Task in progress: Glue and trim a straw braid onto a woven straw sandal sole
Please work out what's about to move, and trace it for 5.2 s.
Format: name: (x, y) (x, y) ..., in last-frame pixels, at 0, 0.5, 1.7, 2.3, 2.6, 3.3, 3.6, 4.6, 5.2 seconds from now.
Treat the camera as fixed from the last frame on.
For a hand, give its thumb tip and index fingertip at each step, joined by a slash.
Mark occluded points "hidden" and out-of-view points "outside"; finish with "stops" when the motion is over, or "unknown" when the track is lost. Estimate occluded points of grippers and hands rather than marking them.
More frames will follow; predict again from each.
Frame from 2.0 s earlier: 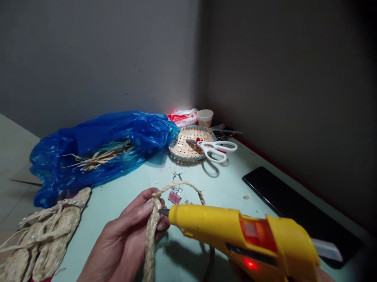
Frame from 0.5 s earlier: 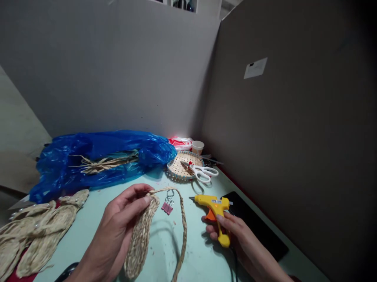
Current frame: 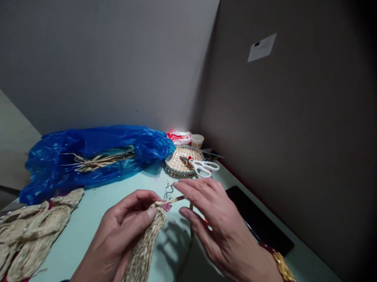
woven straw sole with trailing braid: (144, 247) (148, 231) (150, 236) (149, 231) (158, 224) (167, 221) (170, 223) (165, 235) (124, 204)
left hand: (165, 207)/(159, 198) (163, 200)/(156, 194) (157, 198)/(149, 195) (149, 197)/(142, 194) (154, 197)/(153, 193) (165, 197)/(163, 201) (163, 196)/(162, 200) (158, 198)/(160, 202) (104, 169)/(97, 167)
right hand: (185, 209)/(175, 193) (183, 214)/(171, 203) (170, 233)/(160, 209) (160, 233)/(153, 202) (169, 221)/(154, 204) (178, 222)/(161, 204) (177, 217)/(169, 199) (184, 224)/(170, 214) (188, 185)/(179, 184)

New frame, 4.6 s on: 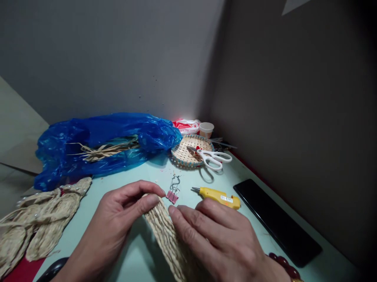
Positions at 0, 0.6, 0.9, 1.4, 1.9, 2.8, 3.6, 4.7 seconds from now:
woven straw sole with trailing braid: (168, 237) (116, 201) (143, 209) (169, 238) (162, 237) (174, 203) (165, 235) (168, 237)
left hand: (161, 192)/(162, 197) (93, 160)/(86, 157) (117, 177)/(116, 176) (158, 203)/(157, 205) (161, 205)/(158, 207) (136, 177)/(130, 170) (158, 231)/(162, 229) (150, 231)/(149, 238)
right hand: (190, 226)/(174, 212) (195, 182)/(184, 179) (190, 172)/(179, 172) (172, 216)/(157, 215) (173, 227)/(165, 234) (182, 204)/(173, 201) (179, 224)/(165, 231) (212, 171)/(218, 192)

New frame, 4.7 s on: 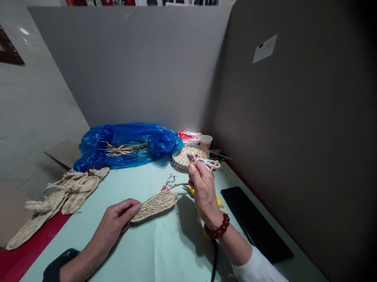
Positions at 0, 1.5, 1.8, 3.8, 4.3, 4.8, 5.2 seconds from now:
woven straw sole with trailing braid: (154, 206) (150, 196) (151, 198) (154, 206) (152, 198) (148, 197) (149, 198)
left hand: (143, 203)/(142, 213) (136, 194)/(143, 191) (138, 196)/(141, 200) unknown
right hand: (191, 164)/(194, 180) (178, 167)/(177, 169) (173, 163)/(174, 169) (155, 201)/(158, 200) (155, 187)/(158, 185) stops

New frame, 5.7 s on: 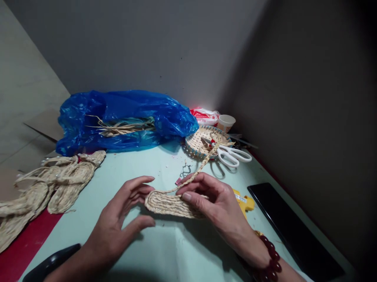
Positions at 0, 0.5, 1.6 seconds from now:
woven straw sole with trailing braid: (175, 205) (172, 212) (182, 233)
left hand: (153, 207)/(148, 182) (157, 214)/(158, 198) (157, 201)/(163, 198)
right hand: (181, 193)/(181, 192) (178, 198)/(180, 198) (181, 193)/(181, 203)

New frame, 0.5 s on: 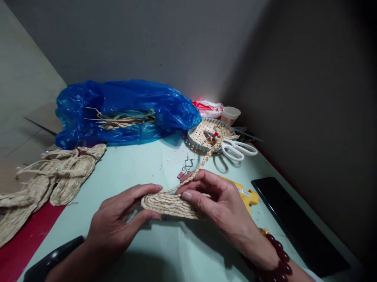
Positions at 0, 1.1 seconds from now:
woven straw sole with trailing braid: (174, 206) (185, 228)
left hand: (159, 207)/(159, 192) (158, 194)/(164, 192)

